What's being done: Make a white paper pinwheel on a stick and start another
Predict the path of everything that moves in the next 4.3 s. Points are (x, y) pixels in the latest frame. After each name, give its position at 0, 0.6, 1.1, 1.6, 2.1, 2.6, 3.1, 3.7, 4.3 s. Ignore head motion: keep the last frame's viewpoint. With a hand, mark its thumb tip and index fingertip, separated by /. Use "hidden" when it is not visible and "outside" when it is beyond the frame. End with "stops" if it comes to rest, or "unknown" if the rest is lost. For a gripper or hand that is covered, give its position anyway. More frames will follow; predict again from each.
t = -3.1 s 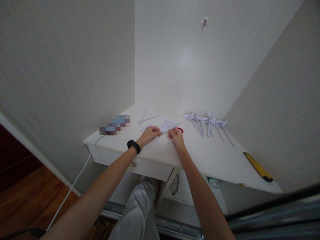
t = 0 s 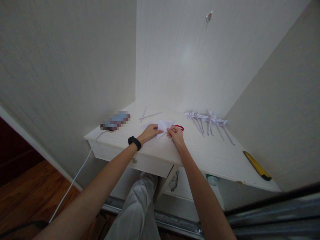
left hand: (164, 132)/(164, 132) (164, 132)/(164, 132) (164, 132)/(164, 132) (163, 131)/(163, 129) (160, 128)/(161, 120) (160, 129)/(164, 126) (161, 129)/(163, 126) (161, 127)/(160, 130) (163, 129)/(161, 131)
right hand: (167, 128)/(170, 132) (167, 128)/(171, 131) (164, 130)/(167, 132) (167, 129)/(170, 132) (165, 131)/(168, 128) (168, 134)/(166, 123) (167, 131)/(166, 129) (171, 126)/(172, 131) (167, 129)/(170, 128)

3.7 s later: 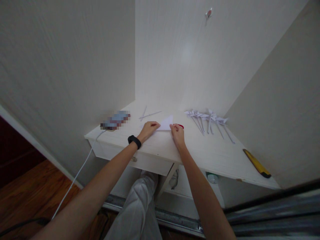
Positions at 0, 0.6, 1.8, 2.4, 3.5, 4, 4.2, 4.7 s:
right hand: (171, 125)/(172, 130) (167, 128)/(170, 127) (164, 130)/(165, 134) stops

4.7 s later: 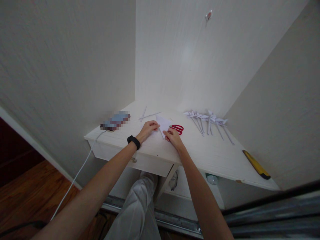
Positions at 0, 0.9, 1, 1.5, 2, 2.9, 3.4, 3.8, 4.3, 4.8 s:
left hand: (161, 126)/(158, 127) (161, 127)/(160, 127) (162, 128)/(161, 129) (159, 123)/(156, 125) (155, 120)/(153, 121) (150, 118)/(149, 119) (157, 122)/(154, 124) (161, 126)/(158, 127) (162, 131)/(161, 132) (162, 129)/(160, 130)

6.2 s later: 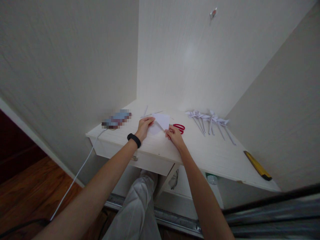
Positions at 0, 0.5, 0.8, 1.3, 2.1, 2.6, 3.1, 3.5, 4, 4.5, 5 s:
left hand: (156, 119)/(155, 119) (151, 116)/(150, 117) (157, 120)/(156, 119) (164, 130)/(163, 131) (160, 124)/(159, 124) (155, 119)/(154, 118) (151, 117)/(150, 117) (163, 129)/(163, 129) (163, 128)/(161, 129) (159, 122)/(157, 122) (153, 118)/(151, 117)

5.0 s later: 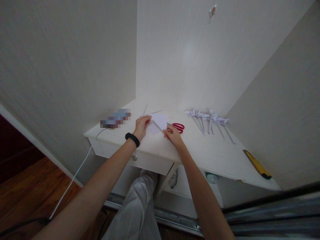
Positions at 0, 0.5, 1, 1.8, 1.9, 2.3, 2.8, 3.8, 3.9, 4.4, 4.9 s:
left hand: (152, 117)/(151, 116) (150, 116)/(149, 116) (162, 125)/(159, 127) (162, 127)/(161, 128) (161, 125)/(160, 126) (161, 125)/(160, 126) (163, 127)/(162, 127) (162, 125)/(159, 126) (163, 126)/(161, 127) (163, 128)/(162, 129) (161, 124)/(160, 126)

